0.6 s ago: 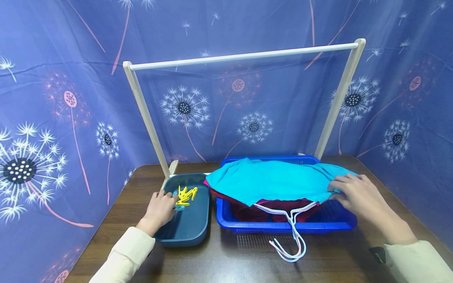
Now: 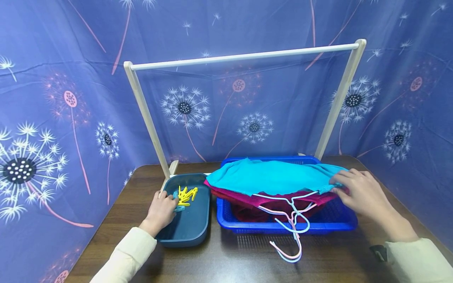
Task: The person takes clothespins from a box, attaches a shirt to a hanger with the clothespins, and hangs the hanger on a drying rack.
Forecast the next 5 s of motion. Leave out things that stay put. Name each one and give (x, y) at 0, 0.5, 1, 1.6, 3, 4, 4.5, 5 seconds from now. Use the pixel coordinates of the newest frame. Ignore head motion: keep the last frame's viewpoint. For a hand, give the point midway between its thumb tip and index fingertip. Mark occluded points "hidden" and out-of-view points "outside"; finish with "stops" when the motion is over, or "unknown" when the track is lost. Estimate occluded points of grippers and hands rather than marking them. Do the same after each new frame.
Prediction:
light blue clothespin: hidden (175, 195) (176, 195) (176, 194) (198, 176) (219, 163) (225, 164) (228, 165)
left hand: (179, 210) (178, 209) (179, 211) (178, 210) (195, 179) (217, 164) (222, 164) (225, 159)
right hand: (338, 189) (338, 183) (337, 177) (336, 173) (332, 165) (332, 164) unknown

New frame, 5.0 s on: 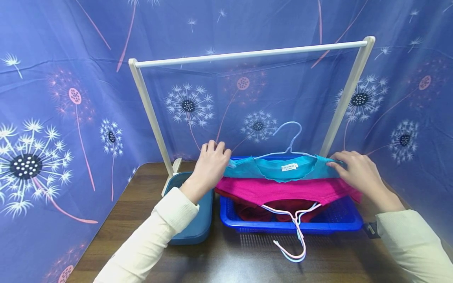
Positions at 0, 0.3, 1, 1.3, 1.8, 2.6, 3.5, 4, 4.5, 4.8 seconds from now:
left hand: (229, 158) (230, 159) (232, 163) (232, 161) (228, 159) (201, 174) (202, 188) (199, 193) stops
right hand: (337, 164) (337, 165) (338, 164) (344, 163) (349, 165) stops

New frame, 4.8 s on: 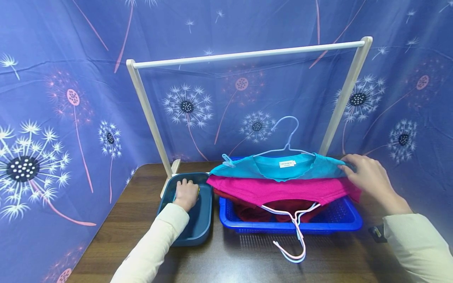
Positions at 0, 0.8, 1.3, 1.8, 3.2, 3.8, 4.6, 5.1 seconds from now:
yellow clothespin: hidden hidden hidden hidden (196, 177) (202, 159) (224, 142) (251, 148)
left hand: (200, 197) (199, 193) (197, 197) (199, 194) (197, 177) (203, 161) (227, 142) (255, 149)

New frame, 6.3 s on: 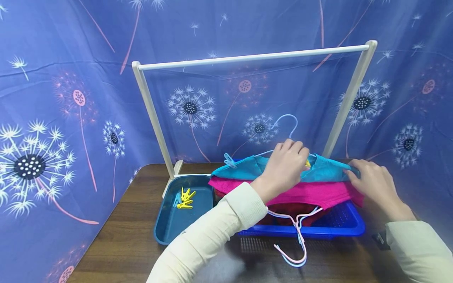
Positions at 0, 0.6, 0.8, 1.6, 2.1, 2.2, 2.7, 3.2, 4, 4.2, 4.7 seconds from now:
turquoise T-shirt on a blue hanger: (268, 169) (277, 170) (279, 170) (279, 169) (279, 170) (279, 170) (279, 171) (279, 170) (275, 170) (269, 169) (294, 172)
yellow clothespin: (308, 164) hidden hidden hidden hidden hidden hidden hidden (326, 159) stops
left hand: (312, 163) (327, 154) (336, 151) (346, 151) (347, 155) (348, 154) (351, 158) (343, 159) (335, 157) (326, 163) (296, 171)

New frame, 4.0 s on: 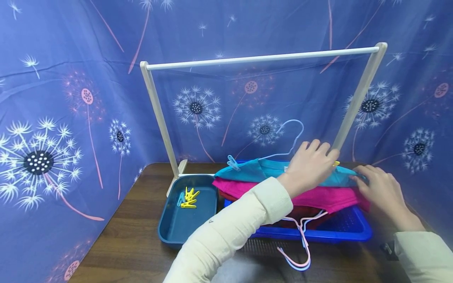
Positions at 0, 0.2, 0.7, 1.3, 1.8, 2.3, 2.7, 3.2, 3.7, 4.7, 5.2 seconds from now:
turquoise T-shirt on a blue hanger: (280, 171) (273, 171) (299, 174) (287, 173) (287, 173) (287, 173) (287, 173) (288, 173) (289, 172) (295, 159) (295, 151)
light blue clothespin: (233, 163) (233, 163) (233, 163) (233, 163) (233, 163) (233, 163) (233, 163) (233, 163) (235, 162) (237, 141) (238, 125)
yellow clothespin: (335, 164) (335, 164) (335, 164) (335, 164) (335, 164) (335, 164) (335, 164) (335, 164) (337, 161) (345, 142) (346, 129)
left hand: (342, 160) (333, 166) (302, 173) (264, 160) (240, 158) (225, 166) (225, 171) (225, 175) (227, 172) (229, 151) (229, 136)
right hand: (361, 176) (361, 177) (361, 176) (361, 176) (361, 175) (361, 176) (361, 176) (361, 176) (362, 175) (371, 157) (373, 146)

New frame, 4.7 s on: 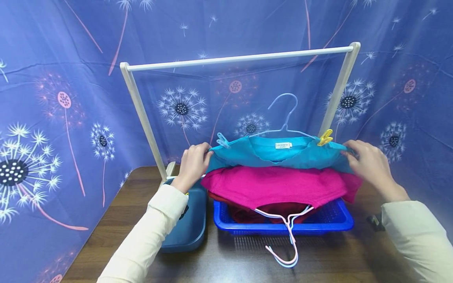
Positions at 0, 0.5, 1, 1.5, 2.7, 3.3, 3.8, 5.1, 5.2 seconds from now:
turquoise T-shirt on a blue hanger: (280, 156) (280, 148) (281, 142) (283, 138) (289, 133) (290, 139) stops
light blue clothespin: (223, 141) (223, 125) (224, 113) (225, 102) (232, 93) (234, 106) (240, 100) stops
yellow clothespin: (326, 138) (327, 125) (328, 113) (331, 102) (336, 90) (333, 97) (330, 100) stops
left hand: (216, 151) (215, 136) (216, 124) (216, 113) (221, 104) (224, 123) (217, 139) (191, 181) (190, 185)
right hand: (350, 151) (352, 140) (353, 130) (358, 119) (371, 106) (369, 111) (366, 113) (335, 176) (334, 181)

